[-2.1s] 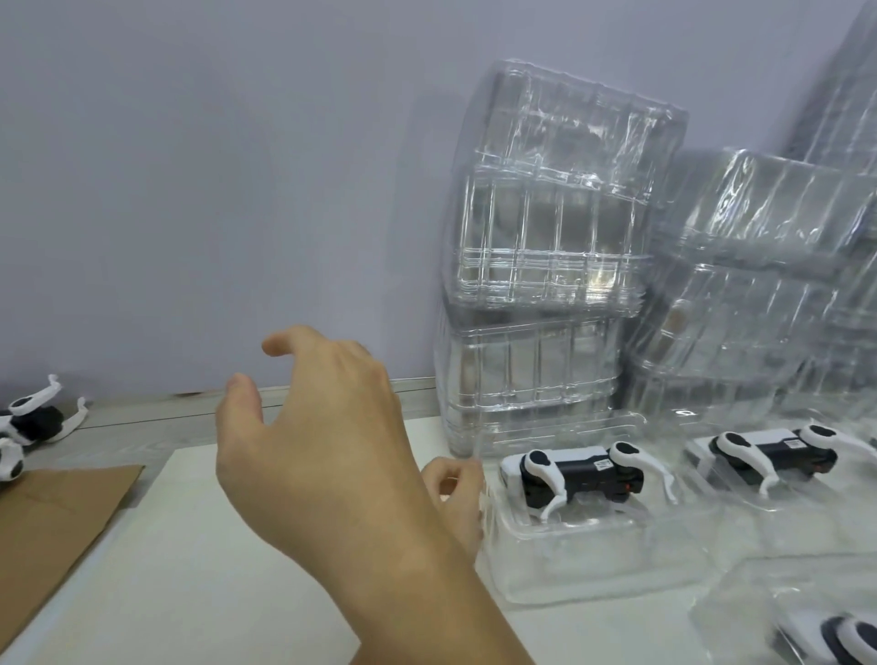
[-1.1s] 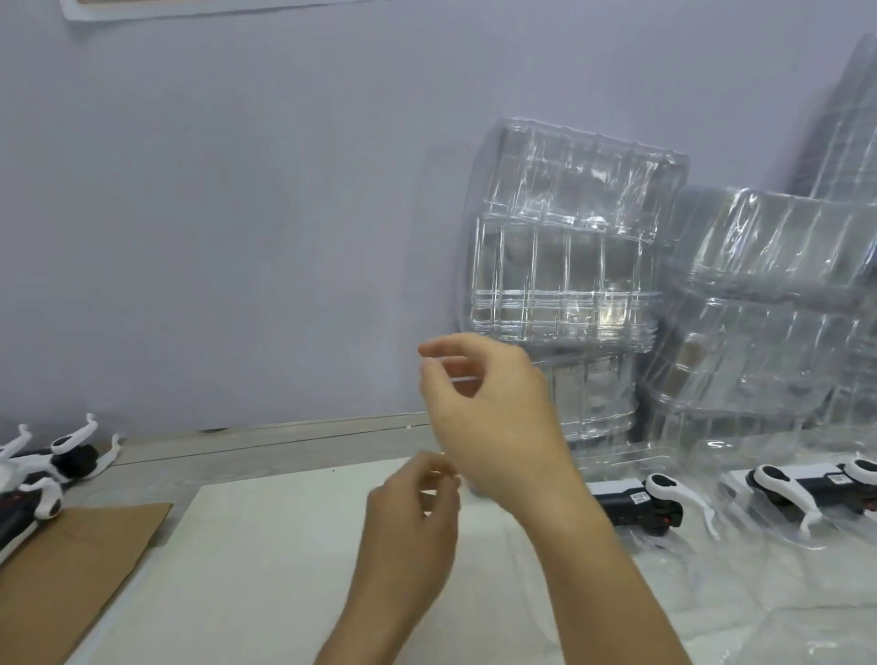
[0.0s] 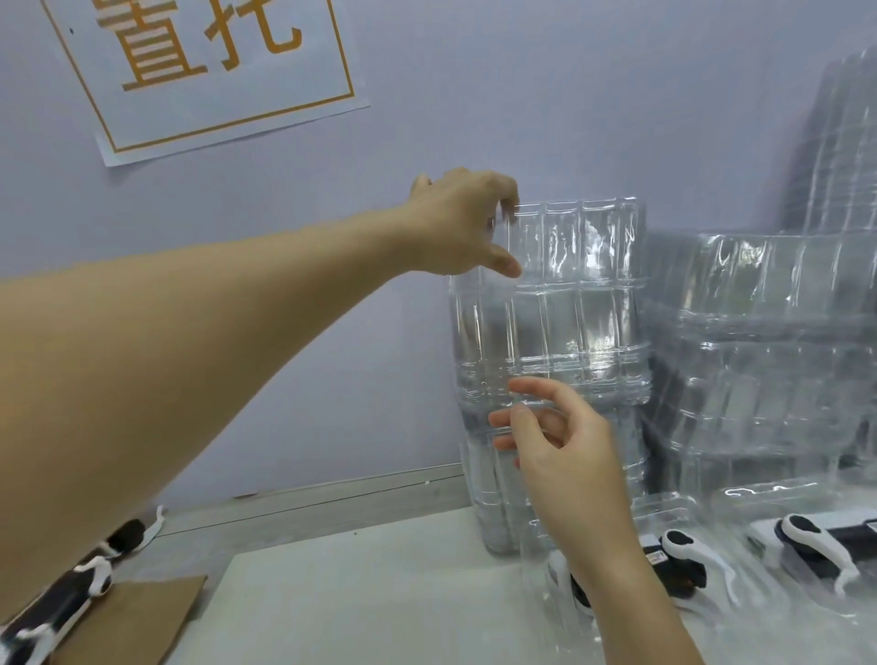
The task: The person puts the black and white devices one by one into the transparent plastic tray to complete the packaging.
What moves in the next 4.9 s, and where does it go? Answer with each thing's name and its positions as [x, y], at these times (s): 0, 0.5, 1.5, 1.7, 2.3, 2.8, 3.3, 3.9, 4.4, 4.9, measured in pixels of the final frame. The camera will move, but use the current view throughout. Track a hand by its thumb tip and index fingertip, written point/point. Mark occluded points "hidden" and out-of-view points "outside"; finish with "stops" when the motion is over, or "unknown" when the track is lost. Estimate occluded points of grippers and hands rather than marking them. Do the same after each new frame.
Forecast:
clear plastic tray: [562, 241] [524, 204] [452, 83] [406, 105] [295, 536] [316, 564] [346, 575] [310, 579] [318, 633] outside
small bunch of nested clear trays: [562, 254] [534, 220] [529, 242] [537, 243] [544, 253] [431, 292] stops
left hand: [528, 265]/[509, 215] [479, 244]/[460, 202] [412, 145]/[391, 135] [379, 177]/[350, 165] [305, 612]/[284, 567] [342, 629]/[329, 611] [344, 646]/[312, 568] [272, 578]/[249, 558] [282, 595]/[284, 589] [160, 640]/[160, 642]
right hand: [515, 406]/[506, 384] [515, 265]/[511, 274] [518, 280]/[509, 290] [528, 272]/[522, 282] [541, 282]/[523, 324] [417, 499]/[415, 468] [429, 550]/[441, 508] [425, 554]/[424, 500] [421, 578]/[404, 537] [429, 565]/[407, 531]

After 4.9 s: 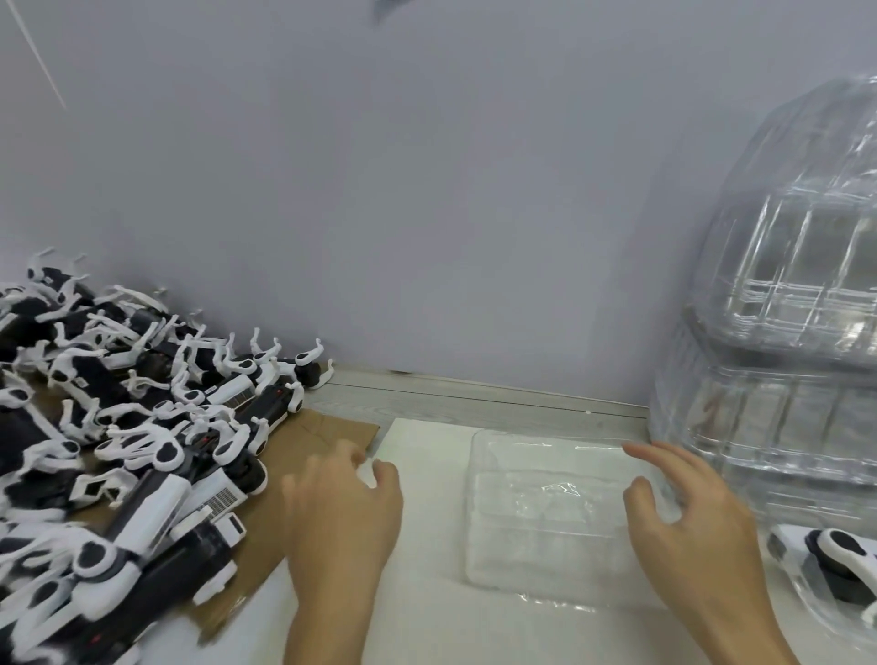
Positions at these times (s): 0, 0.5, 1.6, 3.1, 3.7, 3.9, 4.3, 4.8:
clear plastic tray: [562, 518] [562, 518] [562, 518] [562, 518] [562, 518] [562, 518] [562, 518] [576, 542]
black and white robot dog: [171, 576] [149, 594] [478, 466] [563, 444] [561, 424] [565, 426] [630, 406] [559, 439]
left hand: [375, 460]/[369, 462] [255, 499]/[256, 477] [442, 378]/[462, 361] [491, 394]/[512, 408] [514, 412]/[504, 369] [507, 422]/[510, 376] [488, 459]/[469, 418] [495, 475]/[486, 427]
right hand: [631, 486]/[611, 447] [626, 485]/[606, 446] [452, 537]/[457, 462] [575, 463]/[581, 422] [581, 455]/[577, 412] [565, 464]/[566, 419] [631, 435]/[639, 414] [583, 462]/[576, 443]

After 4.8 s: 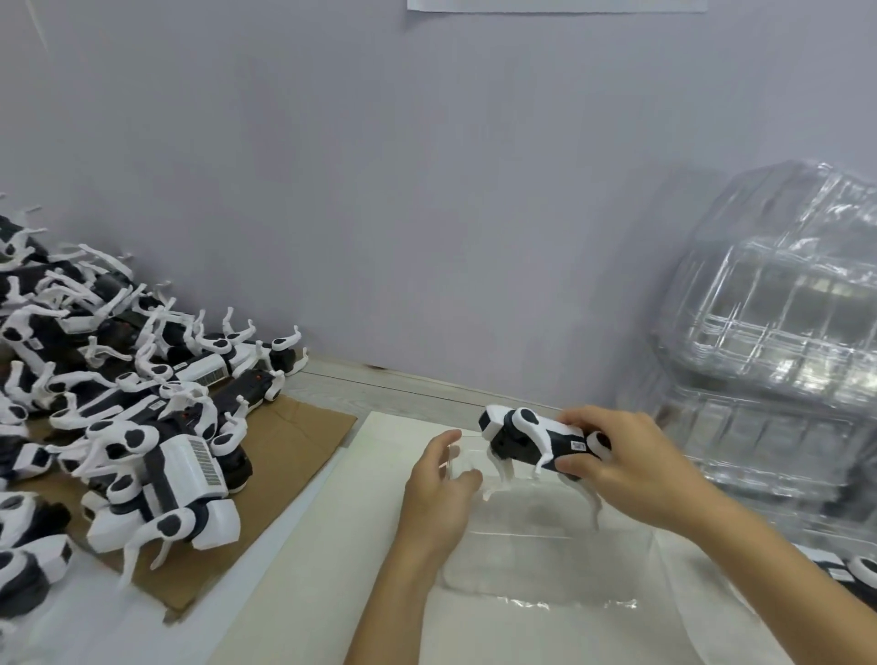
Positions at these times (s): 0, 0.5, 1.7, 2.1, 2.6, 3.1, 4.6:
clear plastic tray: [545, 535] [533, 536] [536, 533] [536, 532] [534, 529] [505, 539] [534, 515]
black and white robot dog: [545, 439] [533, 467] [534, 480] [541, 484] [534, 487] [520, 487] [534, 485]
right hand: [557, 463]/[553, 445] [556, 477]/[552, 467] [545, 503]/[529, 454] [568, 469]/[592, 488] [568, 463]/[586, 484] [504, 475]/[498, 457] [599, 474]/[620, 429]

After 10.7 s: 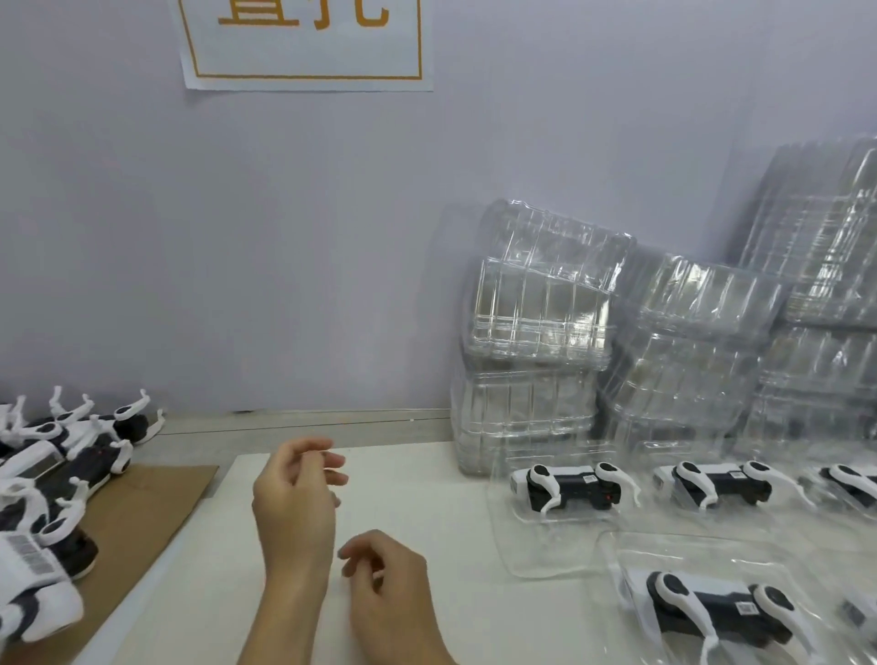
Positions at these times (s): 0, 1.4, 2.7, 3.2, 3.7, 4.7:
clear plastic tray: [562, 247] [555, 209] [391, 438] [381, 430] [293, 473] [350, 499]
small bunch of nested clear trays: [562, 250] [547, 213] [403, 429] [407, 426] [434, 400] [522, 232]

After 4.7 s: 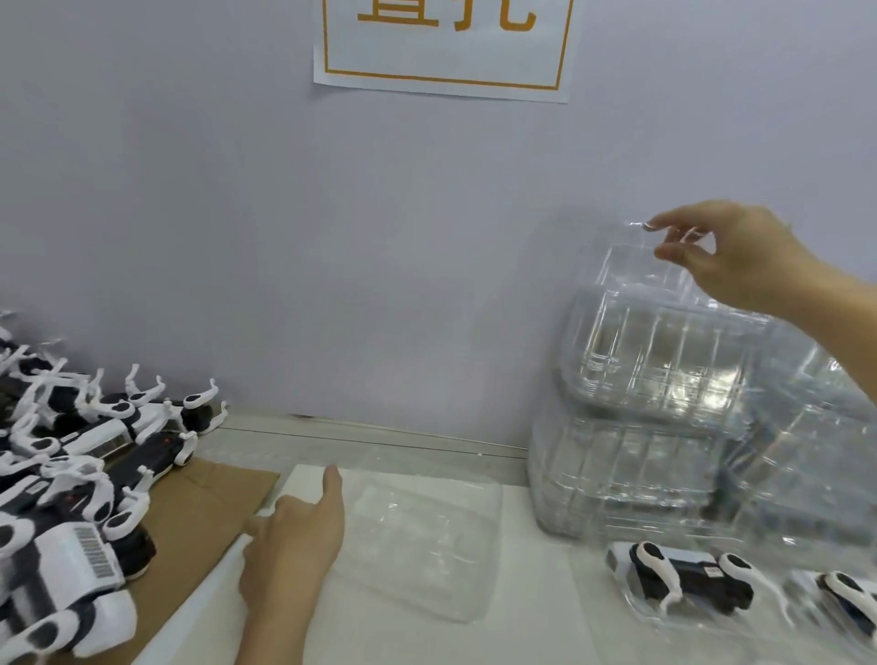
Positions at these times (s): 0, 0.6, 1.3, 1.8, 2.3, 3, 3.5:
clear plastic tray: [418, 542] [457, 573] [440, 579] stops
black and white robot dog: [151, 457] [151, 457] [151, 457] [165, 454] [199, 445] [328, 404] [422, 454]
left hand: [326, 466]/[286, 499] [402, 556]/[375, 492] [370, 451]/[379, 446] [208, 443]/[209, 424] [223, 435]/[242, 423] [294, 363]/[277, 380] [368, 466]/[396, 472]
right hand: [651, 250]/[640, 234] [670, 264]/[657, 214] [518, 551]/[496, 492] [511, 550]/[489, 496] [501, 547]/[487, 494] [500, 544]/[487, 495] [469, 509]/[487, 464]

